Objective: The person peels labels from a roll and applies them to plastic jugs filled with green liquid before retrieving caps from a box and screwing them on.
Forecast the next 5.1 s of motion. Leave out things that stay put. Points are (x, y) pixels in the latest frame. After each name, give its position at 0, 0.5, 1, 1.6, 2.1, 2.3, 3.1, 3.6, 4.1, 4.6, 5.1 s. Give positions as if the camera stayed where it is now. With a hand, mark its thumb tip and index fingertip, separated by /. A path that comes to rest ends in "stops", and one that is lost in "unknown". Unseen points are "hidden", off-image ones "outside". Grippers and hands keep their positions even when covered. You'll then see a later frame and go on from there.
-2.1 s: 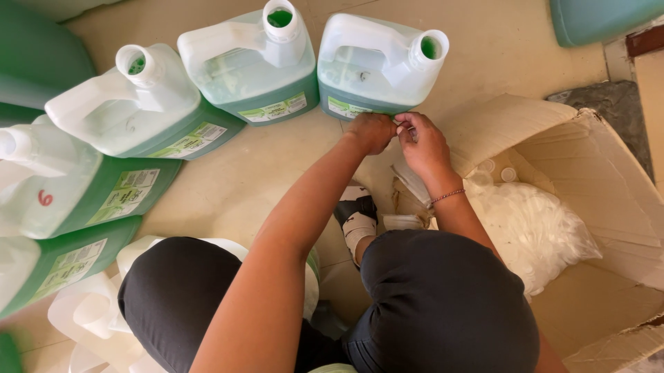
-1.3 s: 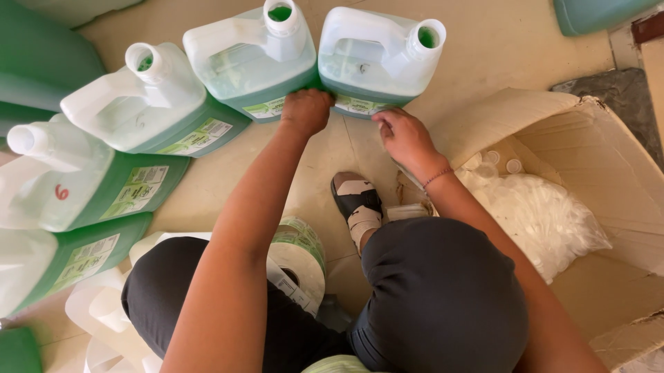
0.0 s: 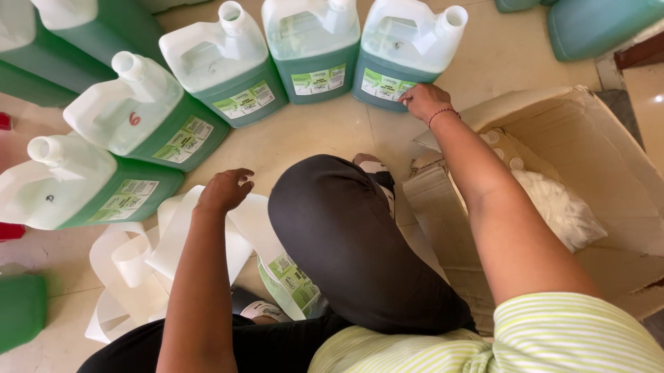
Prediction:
translucent plastic inner plug: hidden hidden hidden hidden hidden hidden (473, 116) (469, 105) (487, 101) outside outside
left hand: (249, 185)/(250, 174) (256, 143)/(257, 132) (339, 88)/(341, 74) (497, 66)/(505, 62) (451, 124)/(451, 102) (449, 121)/(443, 97) (460, 91)/(462, 108) (475, 74)/(487, 86) (486, 79)/(497, 88) outside outside
right hand: (405, 102)/(401, 102) (388, 88)/(384, 90) (357, 84)/(352, 86) (524, 63)/(515, 68) (446, 117)/(455, 96) (442, 128)/(440, 113) (488, 96)/(480, 98) (492, 92)/(480, 82) (478, 97)/(478, 93) outside outside

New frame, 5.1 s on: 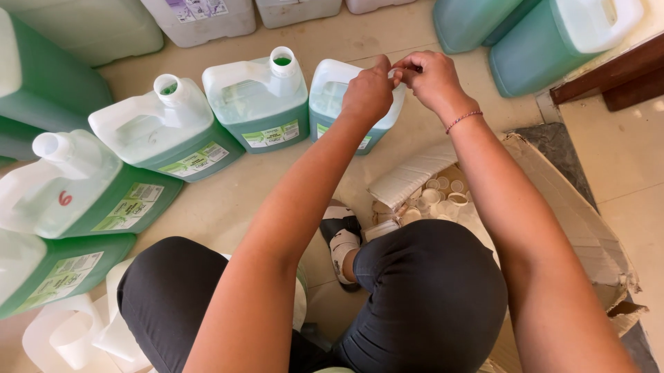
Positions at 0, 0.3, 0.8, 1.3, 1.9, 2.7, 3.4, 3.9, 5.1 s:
translucent plastic inner plug: (393, 75) (390, 74) (386, 75) hidden hidden hidden (416, 85) stops
translucent plastic inner plug: hidden hidden hidden hidden (287, 52) (294, 56) (300, 44) (304, 44) (314, 52)
left hand: (394, 80)/(382, 74) (386, 76)/(380, 76) (383, 77)/(377, 76) (330, 50)/(329, 50) (286, 62)/(278, 57) (293, 59)/(281, 50) (287, 41)/(287, 38) (296, 39)/(292, 36) (310, 52)/(297, 39)
right hand: (398, 73)/(397, 71) (394, 73)/(393, 73) (391, 74)/(395, 76) (328, 69)/(327, 60) (297, 51)/(294, 44) (297, 52)/(298, 48) (323, 51)/(305, 40) (316, 48)/(309, 44) (318, 50)/(323, 46)

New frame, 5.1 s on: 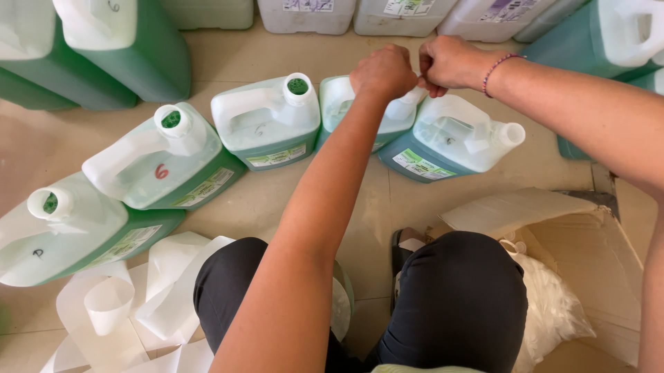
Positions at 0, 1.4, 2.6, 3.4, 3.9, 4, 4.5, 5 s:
translucent plastic inner plug: (420, 83) (415, 72) (428, 64) stops
translucent plastic inner plug: hidden hidden (292, 91) (290, 100) (334, 94) (334, 94) hidden hidden
left hand: (418, 82)/(404, 66) (410, 82)/(404, 63) (299, 84)/(292, 81) (290, 92)/(289, 90) (357, 91)/(360, 79) (428, 104)/(433, 100) (494, 238)/(508, 224) (465, 232)/(467, 223)
right hand: (420, 81)/(427, 77) (421, 70)/(417, 71) (305, 72)/(308, 68) (319, 83)/(310, 83) (362, 94)/(364, 83) (418, 99)/(425, 91) (518, 239)/(517, 235) (474, 218)/(477, 205)

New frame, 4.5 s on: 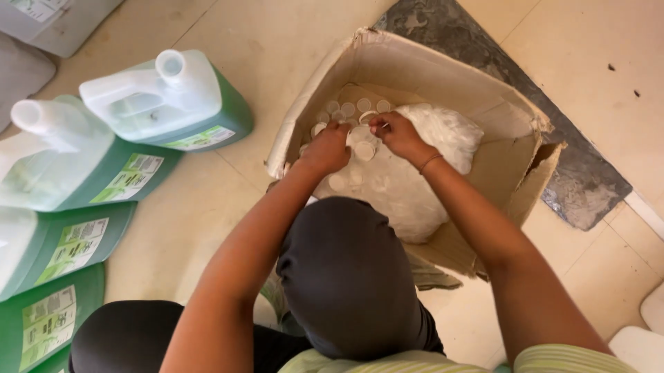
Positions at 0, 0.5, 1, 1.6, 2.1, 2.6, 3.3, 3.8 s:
handful of translucent plastic plugs: hidden hidden (335, 110) (319, 131) hidden hidden hidden hidden
white screw cap: (364, 150) (364, 150) (364, 150) (364, 150) (352, 155) (377, 137) (350, 132) (342, 124)
left hand: (346, 149)/(350, 125) (332, 154)/(332, 143) (337, 108)/(332, 110) (322, 105)/(324, 119) (331, 142)/(328, 149) (334, 151)/(337, 144) (347, 134)/(344, 120) (341, 126)/(346, 120)
right hand: (372, 128)/(370, 124) (346, 124)/(340, 110) (337, 115)/(337, 113) (351, 149)/(352, 137) (361, 152)/(362, 147) (386, 114)/(377, 117) (371, 104)/(346, 114) (358, 153)/(358, 135)

